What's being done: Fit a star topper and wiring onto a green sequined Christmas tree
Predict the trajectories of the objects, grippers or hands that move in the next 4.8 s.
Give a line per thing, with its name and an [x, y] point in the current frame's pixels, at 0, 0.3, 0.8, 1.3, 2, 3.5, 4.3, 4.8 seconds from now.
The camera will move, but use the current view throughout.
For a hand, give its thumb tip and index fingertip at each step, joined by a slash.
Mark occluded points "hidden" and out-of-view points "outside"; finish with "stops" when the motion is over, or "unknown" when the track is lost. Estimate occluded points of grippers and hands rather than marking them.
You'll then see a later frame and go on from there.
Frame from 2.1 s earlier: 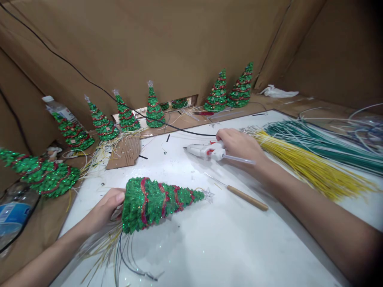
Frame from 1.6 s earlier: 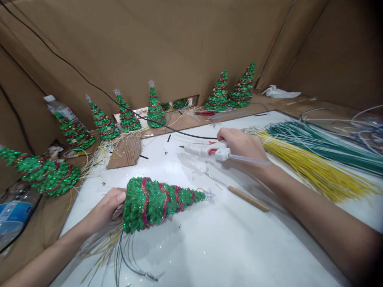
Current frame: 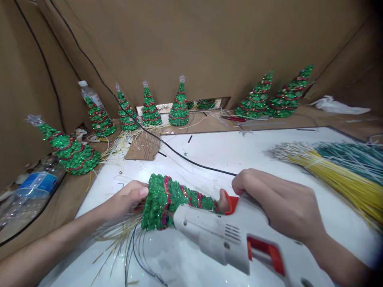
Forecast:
green sequined tree with star and wires: [171, 199] [171, 199] [170, 199] [170, 199] [170, 199] [179, 204] stops
white hot glue gun: [242, 237] [242, 237] [242, 237] [243, 234] [242, 238] [222, 151] [149, 138] [154, 133]
left hand: [150, 188]/[140, 209] [150, 188]/[140, 209] [149, 189]/[139, 210] [150, 188]/[141, 210] [150, 187]/[137, 208] [147, 186]/[140, 204] [142, 168]/[143, 157] [143, 169]/[143, 157]
right hand: [252, 187]/[242, 199] [250, 186]/[243, 200] [251, 186]/[242, 200] [252, 187]/[243, 194] [251, 185]/[243, 195] [214, 153]/[225, 152] [153, 144]/[161, 140] [157, 139]/[167, 134]

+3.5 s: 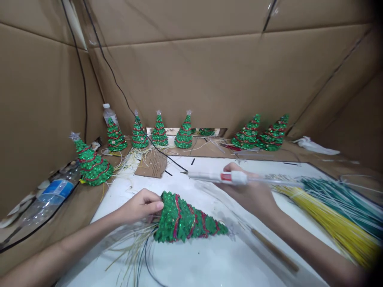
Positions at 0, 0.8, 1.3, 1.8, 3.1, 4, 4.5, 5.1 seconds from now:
white hot glue gun: [223, 177] [161, 158] [164, 153] [164, 156] [166, 172] [174, 151] [170, 157] [173, 149]
left hand: [165, 201]/[153, 217] [152, 184]/[152, 174] [152, 185]/[152, 174] unknown
right hand: [216, 178]/[225, 178] [164, 164]/[170, 160] [166, 159]/[174, 155] [166, 162]/[174, 159] [177, 163]/[174, 165] [176, 163]/[180, 162] [174, 160]/[178, 158] [173, 156]/[178, 155]

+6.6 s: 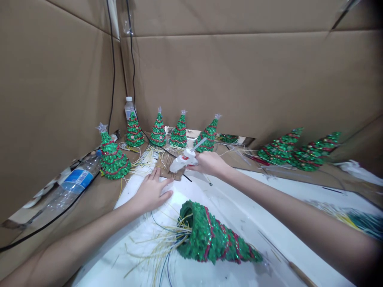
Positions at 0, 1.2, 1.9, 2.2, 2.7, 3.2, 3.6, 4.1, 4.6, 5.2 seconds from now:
white hot glue gun: [184, 160] [185, 169] [193, 152] [228, 138] [259, 158] [250, 183] [247, 180] [248, 181] stops
right hand: [187, 167]/[192, 159] [191, 168]/[193, 164] [191, 161]/[196, 159] [217, 152]/[223, 156] [254, 165]/[260, 165] [261, 186]/[258, 178] [254, 183]/[254, 174] [259, 184]/[257, 176] [263, 235]/[248, 205] [267, 252]/[257, 246]

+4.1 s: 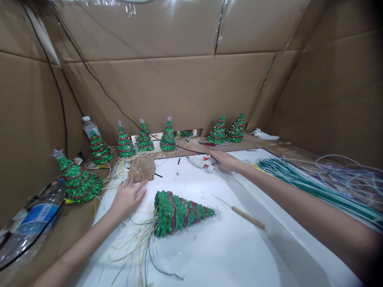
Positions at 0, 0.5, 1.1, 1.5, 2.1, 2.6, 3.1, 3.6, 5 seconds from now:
green sequined tree with star and wires: [180, 213] [180, 213] [176, 212] [161, 219] [172, 185] [195, 122] [190, 130] [191, 120] [192, 114]
right hand: [209, 162]/[207, 157] [210, 195]/[200, 179] [212, 205]/[208, 205] [203, 196]/[204, 194] [192, 157]/[202, 154] [198, 101]/[204, 100] [194, 116]/[194, 112] [192, 100]/[195, 99] [197, 89]/[198, 89]

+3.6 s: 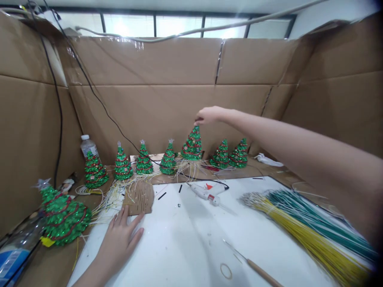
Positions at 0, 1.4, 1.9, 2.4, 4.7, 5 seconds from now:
green sequined tree with star and wires: [193, 144] [195, 140] [194, 152] [191, 156] hidden [213, 155]
green sequined tree with ornaments, no star: [220, 155] [220, 155] [220, 155] [220, 155] [238, 163] [240, 241]
right hand: [194, 125]/[197, 124] [200, 116]/[201, 116] [194, 136]/[194, 132] [189, 142]/[188, 138] [249, 132]/[234, 138] [266, 193]/[246, 194]

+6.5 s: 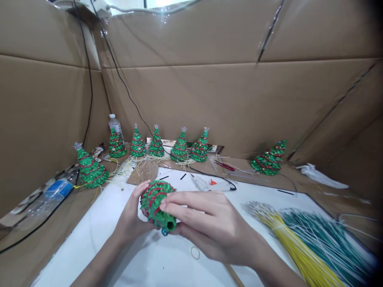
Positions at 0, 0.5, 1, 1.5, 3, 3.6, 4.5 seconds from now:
white hot glue gun: [208, 185] [208, 185] [208, 185] [208, 185] [208, 185] [209, 188] [249, 216]
green sequined tree with ornaments, no star: [159, 206] [158, 205] [159, 205] [157, 227] [152, 235] [151, 241] [150, 247]
left hand: [159, 217]/[149, 186] [159, 217]/[149, 186] [160, 224]/[150, 186] [150, 257]/[155, 192] [158, 245]/[162, 210] [157, 255]/[164, 219] [157, 277]/[167, 232]
right hand: [174, 225]/[163, 215] [172, 224]/[163, 212] [170, 220]/[162, 206] [156, 212]/[153, 206] [235, 211]/[221, 203] [226, 190]/[212, 182] [270, 239]/[268, 219]

